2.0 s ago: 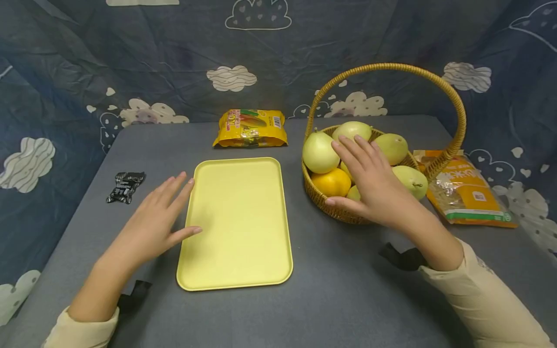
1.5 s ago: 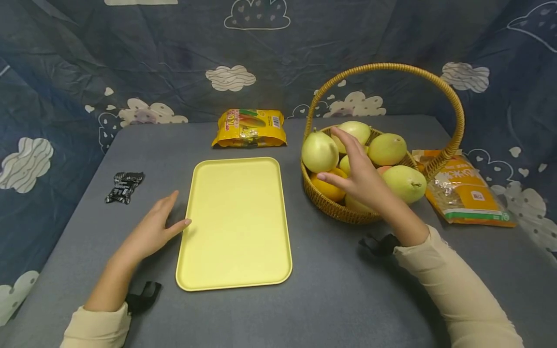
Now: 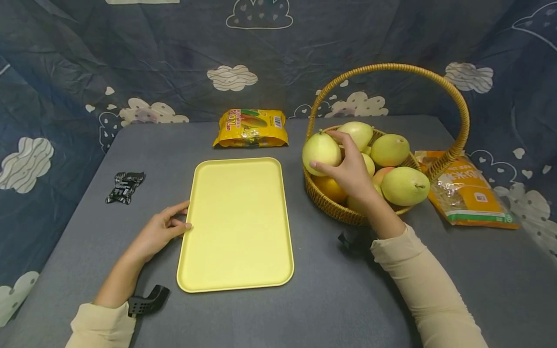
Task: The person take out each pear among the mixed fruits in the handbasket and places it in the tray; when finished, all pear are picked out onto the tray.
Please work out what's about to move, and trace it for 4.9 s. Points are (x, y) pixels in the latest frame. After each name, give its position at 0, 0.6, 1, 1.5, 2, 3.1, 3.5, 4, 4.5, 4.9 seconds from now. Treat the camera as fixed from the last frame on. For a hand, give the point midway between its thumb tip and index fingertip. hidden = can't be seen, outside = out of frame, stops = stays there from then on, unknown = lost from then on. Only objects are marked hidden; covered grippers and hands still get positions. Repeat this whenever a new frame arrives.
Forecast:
pale green pear: (321, 154) (249, 158) (227, 171) (220, 173) stops
right hand: (326, 147) (258, 154) (235, 166) (227, 170) (232, 164) (379, 183) (416, 182) (413, 180) (409, 187) (411, 187)

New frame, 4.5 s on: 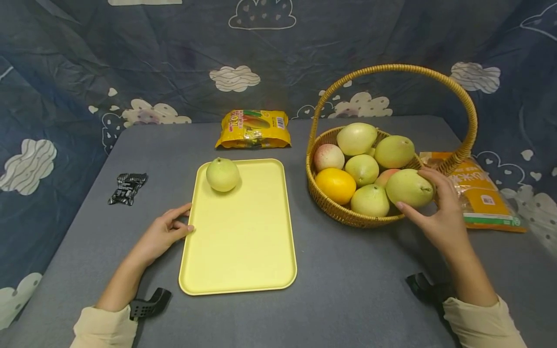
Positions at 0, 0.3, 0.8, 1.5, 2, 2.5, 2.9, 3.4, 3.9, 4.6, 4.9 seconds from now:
pale green pear: (410, 189) (410, 189) (403, 193) (294, 185) (259, 173) stops
right hand: (415, 189) (416, 189) (407, 190) (300, 181) (263, 166) (262, 165) (261, 162) (281, 160) (351, 151) (399, 140) (402, 140)

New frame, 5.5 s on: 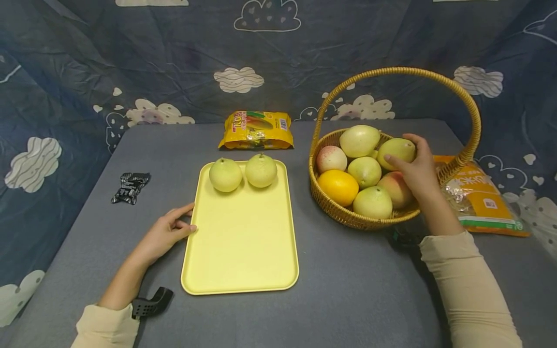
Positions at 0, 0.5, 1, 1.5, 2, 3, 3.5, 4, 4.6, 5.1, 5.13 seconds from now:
pale green pear: (396, 154) (395, 154) (397, 152) (326, 166) (248, 190) (226, 206) stops
right hand: (402, 143) (399, 146) (401, 145) (333, 162) (253, 187) (230, 203) (240, 195) (304, 175) (351, 126) (364, 117) (365, 117)

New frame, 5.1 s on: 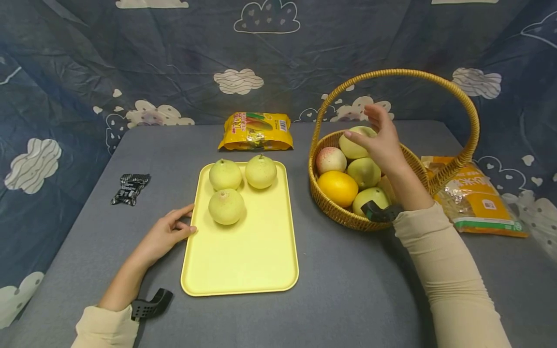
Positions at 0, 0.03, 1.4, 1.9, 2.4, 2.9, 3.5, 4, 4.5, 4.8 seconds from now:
pale green pear: (358, 142) (358, 142) (358, 142) (358, 139) (357, 136) (315, 169) (276, 202) (265, 204) stops
right hand: (364, 118) (364, 118) (373, 132) (367, 130) (363, 127) (322, 163) (281, 198) (271, 201) (269, 198) (282, 192)

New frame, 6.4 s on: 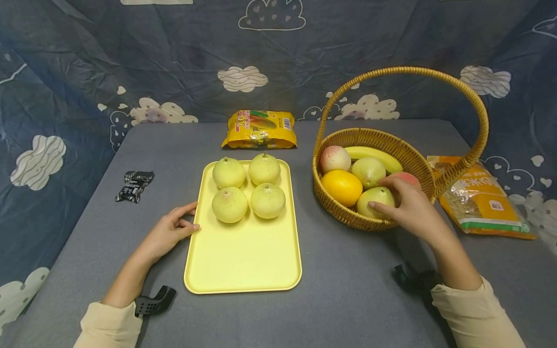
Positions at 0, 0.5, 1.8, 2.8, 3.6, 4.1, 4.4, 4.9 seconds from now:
pale green pear: (376, 203) (375, 203) (299, 237) (233, 250) stops
right hand: (380, 193) (375, 197) (301, 234) (232, 247) (229, 250) (276, 230) (321, 200) (365, 177)

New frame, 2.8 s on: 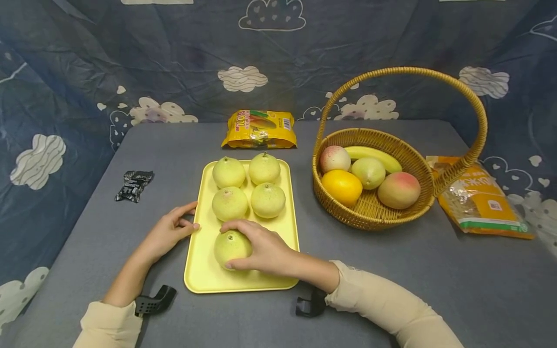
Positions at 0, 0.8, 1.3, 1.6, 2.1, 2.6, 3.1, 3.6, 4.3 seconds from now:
right hand: (232, 246) (229, 249) (276, 229) (321, 199) (364, 177) (371, 176) stops

